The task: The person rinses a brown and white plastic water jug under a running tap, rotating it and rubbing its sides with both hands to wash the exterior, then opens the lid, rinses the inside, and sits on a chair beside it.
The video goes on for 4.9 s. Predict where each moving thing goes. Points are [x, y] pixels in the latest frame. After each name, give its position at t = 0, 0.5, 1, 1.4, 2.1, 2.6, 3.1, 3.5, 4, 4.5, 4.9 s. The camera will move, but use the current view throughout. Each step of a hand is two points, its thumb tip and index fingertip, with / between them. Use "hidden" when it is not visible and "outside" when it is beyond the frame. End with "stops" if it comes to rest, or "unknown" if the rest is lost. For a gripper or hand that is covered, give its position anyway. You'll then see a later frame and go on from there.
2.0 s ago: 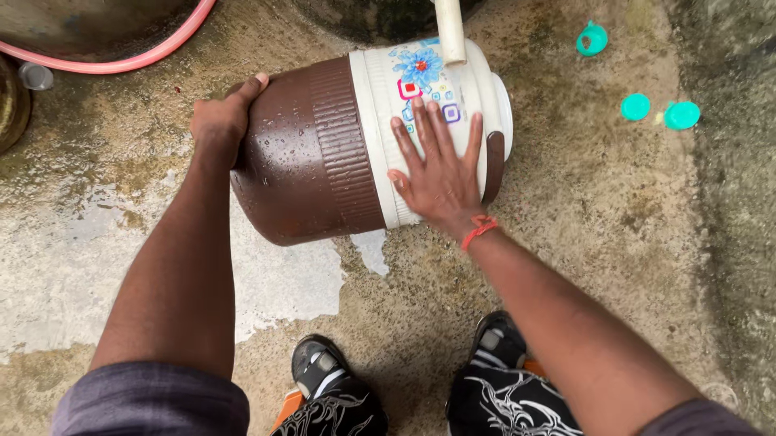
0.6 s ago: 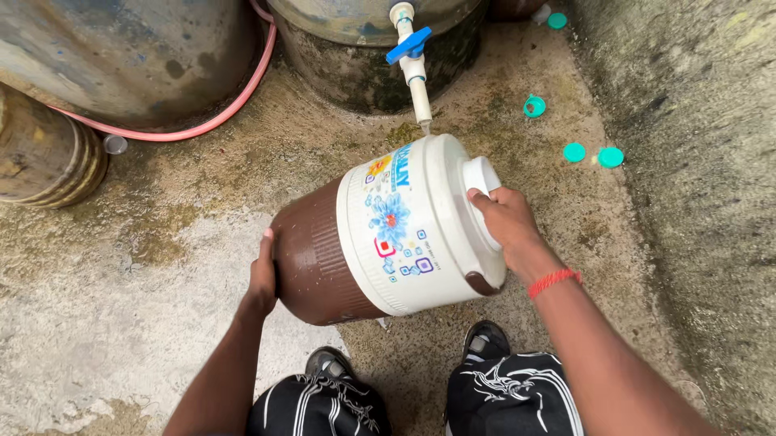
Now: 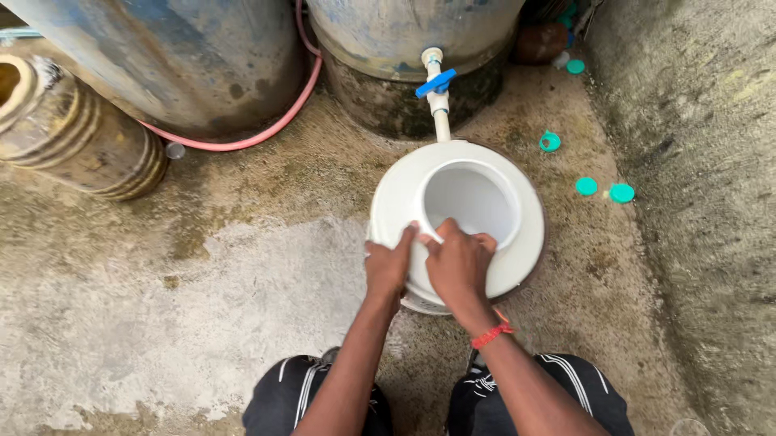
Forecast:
brown and white plastic water jug: [456, 226] [430, 253] [399, 241] [400, 241] stops
left hand: [408, 228]/[383, 243] [377, 242]/[348, 260] [389, 211]/[350, 204] [405, 217]/[359, 200] [437, 218]/[389, 190] [440, 217]/[390, 192] [441, 221]/[390, 194] [442, 221]/[388, 194] [442, 223]/[387, 194] stops
right hand: [425, 237]/[439, 241] [396, 279]/[405, 271] [413, 244]/[404, 243] [428, 206]/[430, 190] [436, 181]/[455, 154] [424, 75]/[444, 43] [414, 102]/[444, 65] [415, 110]/[445, 86] [415, 111]/[447, 84] [414, 106]/[443, 79] [411, 106]/[443, 79]

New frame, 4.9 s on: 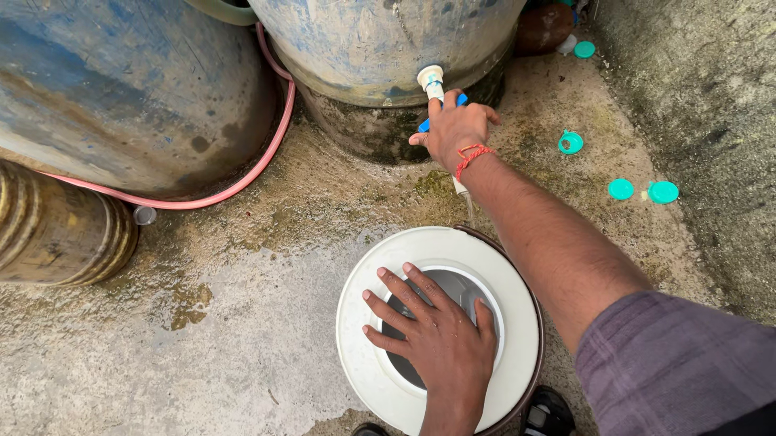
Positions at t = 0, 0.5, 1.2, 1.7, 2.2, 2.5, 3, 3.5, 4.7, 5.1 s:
left hand: [478, 302]/[403, 264] [478, 302]/[403, 264] [477, 303]/[403, 265] [478, 301]/[405, 265] [479, 304]/[406, 266] [500, 314]/[430, 263] [481, 308]/[412, 264] [479, 314]/[413, 261] [455, 302]/[397, 250] [444, 316]/[406, 275]
right hand: [411, 137]/[445, 98] [410, 138]/[447, 100] [410, 137]/[448, 96] [408, 135]/[451, 99] [404, 129]/[453, 102] [405, 127]/[454, 94] [402, 136]/[443, 79] [448, 151]/[451, 113] [460, 373]/[482, 282] [446, 357]/[477, 271]

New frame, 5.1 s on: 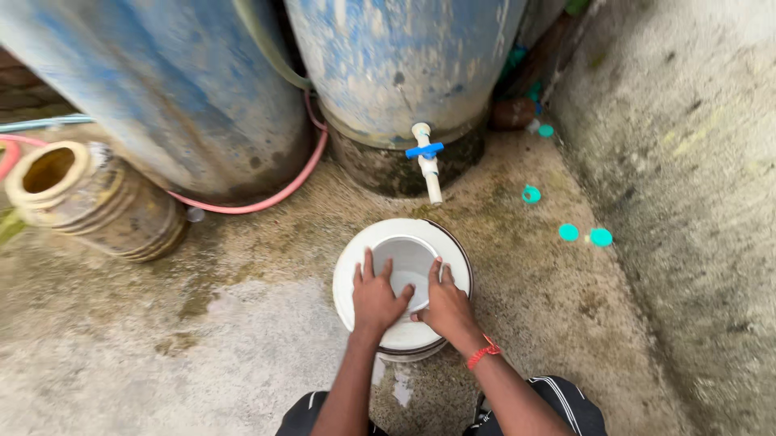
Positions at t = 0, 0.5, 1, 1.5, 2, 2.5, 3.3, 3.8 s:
left hand: [413, 288]/[390, 257] [417, 363]/[407, 342] [433, 388]/[432, 374] [430, 399]/[431, 392] [426, 403]/[429, 391] [422, 406]/[428, 391] stops
right hand: [412, 318]/[440, 258] [417, 359]/[415, 315] [412, 387]/[405, 354] [428, 401]/[415, 373] [425, 402]/[414, 375] [424, 411]/[414, 379] stops

